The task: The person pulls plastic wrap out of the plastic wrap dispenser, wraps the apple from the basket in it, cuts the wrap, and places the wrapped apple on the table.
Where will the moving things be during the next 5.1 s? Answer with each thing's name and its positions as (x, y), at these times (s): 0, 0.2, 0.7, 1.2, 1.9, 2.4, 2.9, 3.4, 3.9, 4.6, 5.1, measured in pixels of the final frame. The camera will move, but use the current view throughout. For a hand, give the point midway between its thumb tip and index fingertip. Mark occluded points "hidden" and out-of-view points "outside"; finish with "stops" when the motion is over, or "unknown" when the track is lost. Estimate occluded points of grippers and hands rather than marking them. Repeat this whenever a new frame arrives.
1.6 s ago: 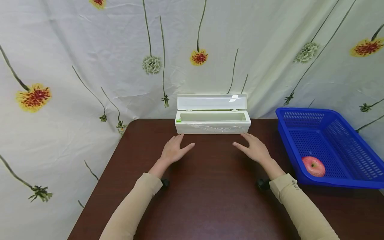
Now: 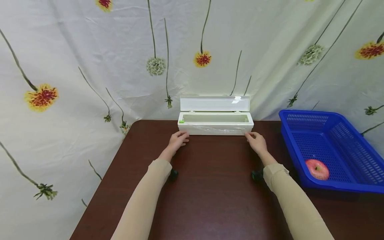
left hand: (181, 132) (182, 131) (184, 126) (184, 127) (184, 132) (184, 134) (184, 135) (183, 136) (182, 138) (181, 140) (180, 142)
right hand: (239, 133) (238, 132) (237, 130) (238, 133) (238, 137) (238, 138) (238, 140) (239, 140) (239, 141) (239, 144) (239, 145)

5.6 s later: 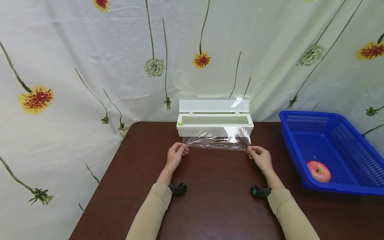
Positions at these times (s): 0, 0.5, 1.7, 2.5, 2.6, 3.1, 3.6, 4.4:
clear plastic wrap: (217, 137) (217, 138) (217, 140) (217, 142) (217, 142) (217, 143) stops
left hand: (178, 145) (178, 147) (177, 152) (177, 155) (177, 155) (176, 158) (176, 160) (175, 162)
right hand: (240, 148) (241, 149) (243, 153) (244, 155) (244, 155) (244, 157) (245, 159) (246, 162)

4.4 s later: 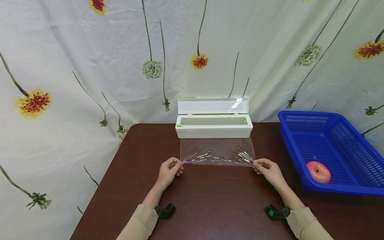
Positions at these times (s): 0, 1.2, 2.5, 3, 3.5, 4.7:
clear plastic wrap: (216, 147) (217, 149) (217, 153) stops
left hand: (174, 163) (172, 167) (171, 173) (171, 177) (172, 178) (175, 172)
right hand: (245, 163) (247, 167) (250, 175) (251, 178) (249, 177) (248, 171)

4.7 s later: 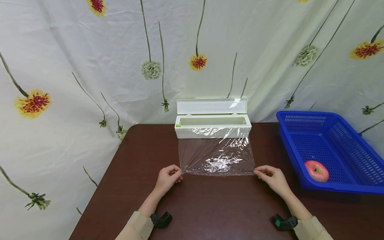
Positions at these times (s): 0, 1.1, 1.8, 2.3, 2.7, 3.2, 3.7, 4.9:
left hand: (174, 172) (176, 165) stops
right hand: (247, 171) (244, 162) (246, 155) (250, 149) (256, 146) (268, 143) (287, 144) (310, 159)

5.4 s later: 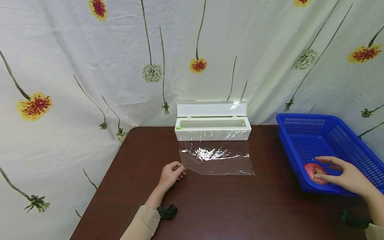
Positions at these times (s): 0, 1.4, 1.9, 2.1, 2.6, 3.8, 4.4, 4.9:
red apple: (316, 174) (316, 173) (315, 173) (316, 173) (318, 169) (320, 154) (309, 149) (298, 142)
right hand: (307, 166) (304, 168) (301, 169) (301, 170) (304, 164) (307, 150) (296, 146) (287, 139)

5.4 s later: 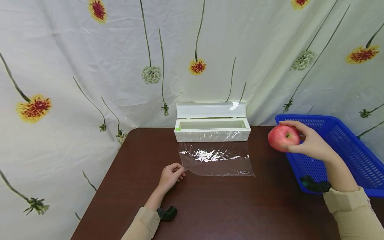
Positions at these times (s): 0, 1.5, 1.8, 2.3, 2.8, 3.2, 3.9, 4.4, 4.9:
red apple: (284, 138) (240, 138) (233, 140) (222, 143) (218, 147) (215, 150) (214, 153) stops
right hand: (274, 135) (230, 134) (223, 136) (213, 139) (208, 143) (205, 146) (203, 149) stops

